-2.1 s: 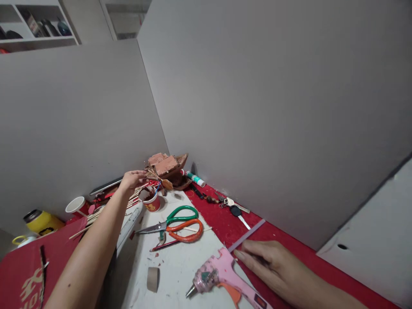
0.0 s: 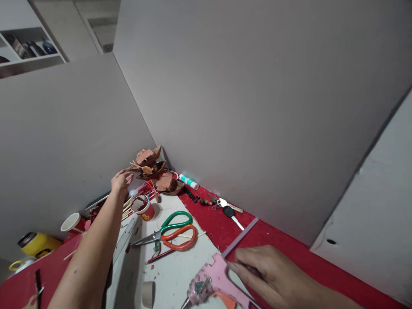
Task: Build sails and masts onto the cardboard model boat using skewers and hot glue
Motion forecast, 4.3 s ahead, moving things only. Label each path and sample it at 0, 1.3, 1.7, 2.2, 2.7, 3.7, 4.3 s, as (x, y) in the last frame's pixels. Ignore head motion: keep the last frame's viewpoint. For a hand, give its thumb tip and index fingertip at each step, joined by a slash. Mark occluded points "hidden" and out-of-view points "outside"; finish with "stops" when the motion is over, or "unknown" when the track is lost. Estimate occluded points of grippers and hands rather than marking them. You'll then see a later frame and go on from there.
cardboard model boat: (146, 160) (141, 170) stops
pink hot glue gun: (216, 276) (216, 276) (218, 278) (218, 269) (191, 249) (193, 226) (181, 236)
left hand: (126, 167)/(126, 168) outside outside outside outside outside outside
right hand: (228, 264)/(252, 283) (228, 291)/(251, 299) outside/(240, 308) (244, 305)/(227, 279) (205, 272)/(198, 258) (209, 283)/(197, 272) (187, 283)/(184, 253)

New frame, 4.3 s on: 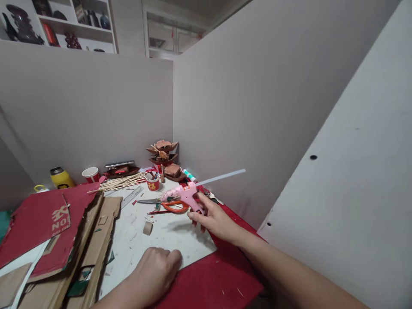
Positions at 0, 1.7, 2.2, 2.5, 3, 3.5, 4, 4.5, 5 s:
pink hot glue gun: (187, 194) (203, 190) stops
scissors with green and orange handles: (162, 203) (162, 203) (162, 203) (162, 203) (162, 203) (164, 204) (176, 206) (213, 191) (218, 193)
small curved brown cardboard scrap: (147, 227) (147, 227) (147, 227) (147, 227) (147, 227) (147, 227) (153, 229) (158, 230) hidden
left hand: (174, 262)/(174, 267) (174, 270)/(173, 271) (173, 270)/(172, 272) (174, 270)/(172, 271) (174, 268)/(173, 269) (174, 270)/(175, 270) (163, 248)/(168, 235) (159, 237)/(162, 225) (157, 222)/(162, 218)
right hand: (188, 213)/(187, 202) outside (216, 127)/(211, 128) unknown

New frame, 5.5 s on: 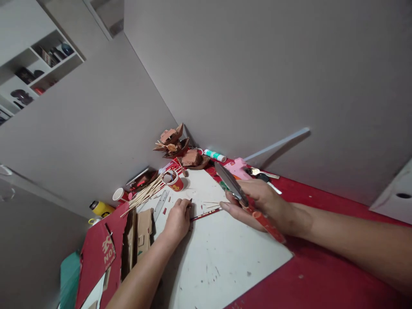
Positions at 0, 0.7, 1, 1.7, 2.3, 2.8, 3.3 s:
scissors with green and orange handles: (243, 197) (244, 210) (241, 211) (239, 216) (232, 223) (238, 224) (238, 217)
small green cardboard scrap: (190, 203) (168, 208) (168, 202) hidden hidden hidden hidden
left hand: (188, 210)/(193, 209) (169, 211)/(166, 208) (169, 205)/(167, 202) (172, 217)/(173, 218) outside outside outside
right hand: (226, 203)/(246, 211) (232, 205)/(248, 215) (233, 208)/(246, 215) (241, 211)/(249, 220) (227, 224)/(245, 230) (224, 227)/(245, 237) (220, 221)/(239, 229)

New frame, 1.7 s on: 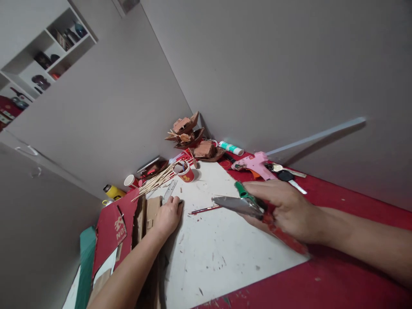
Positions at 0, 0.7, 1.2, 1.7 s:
scissors with green and orange handles: (256, 209) (246, 216) (254, 217) (255, 210)
left hand: (181, 205)/(181, 206) outside outside (156, 296)/(164, 289)
right hand: (259, 205)/(268, 215) (241, 217)/(261, 225) (238, 219)/(260, 231) (234, 212)/(255, 223)

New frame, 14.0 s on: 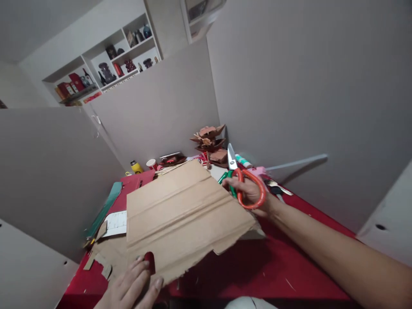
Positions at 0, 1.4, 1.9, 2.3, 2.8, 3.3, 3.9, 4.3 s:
scissors with green and orange handles: (239, 178) (239, 173) (226, 183) (217, 198) (217, 223) (242, 206) stops
large brown cardboard sheet with green printed side: (183, 219) (170, 208) (162, 208) (156, 208) (147, 207) (206, 197) (201, 204) (195, 205)
left hand: (143, 295)/(159, 284) (125, 213)/(126, 206) unknown
right hand: (224, 179)/(227, 184) (222, 181)/(224, 181) (220, 187)/(219, 197) (212, 206)/(221, 208) (214, 218)/(212, 213) (219, 204)/(210, 197) (216, 224)/(198, 216) (214, 225)/(202, 231)

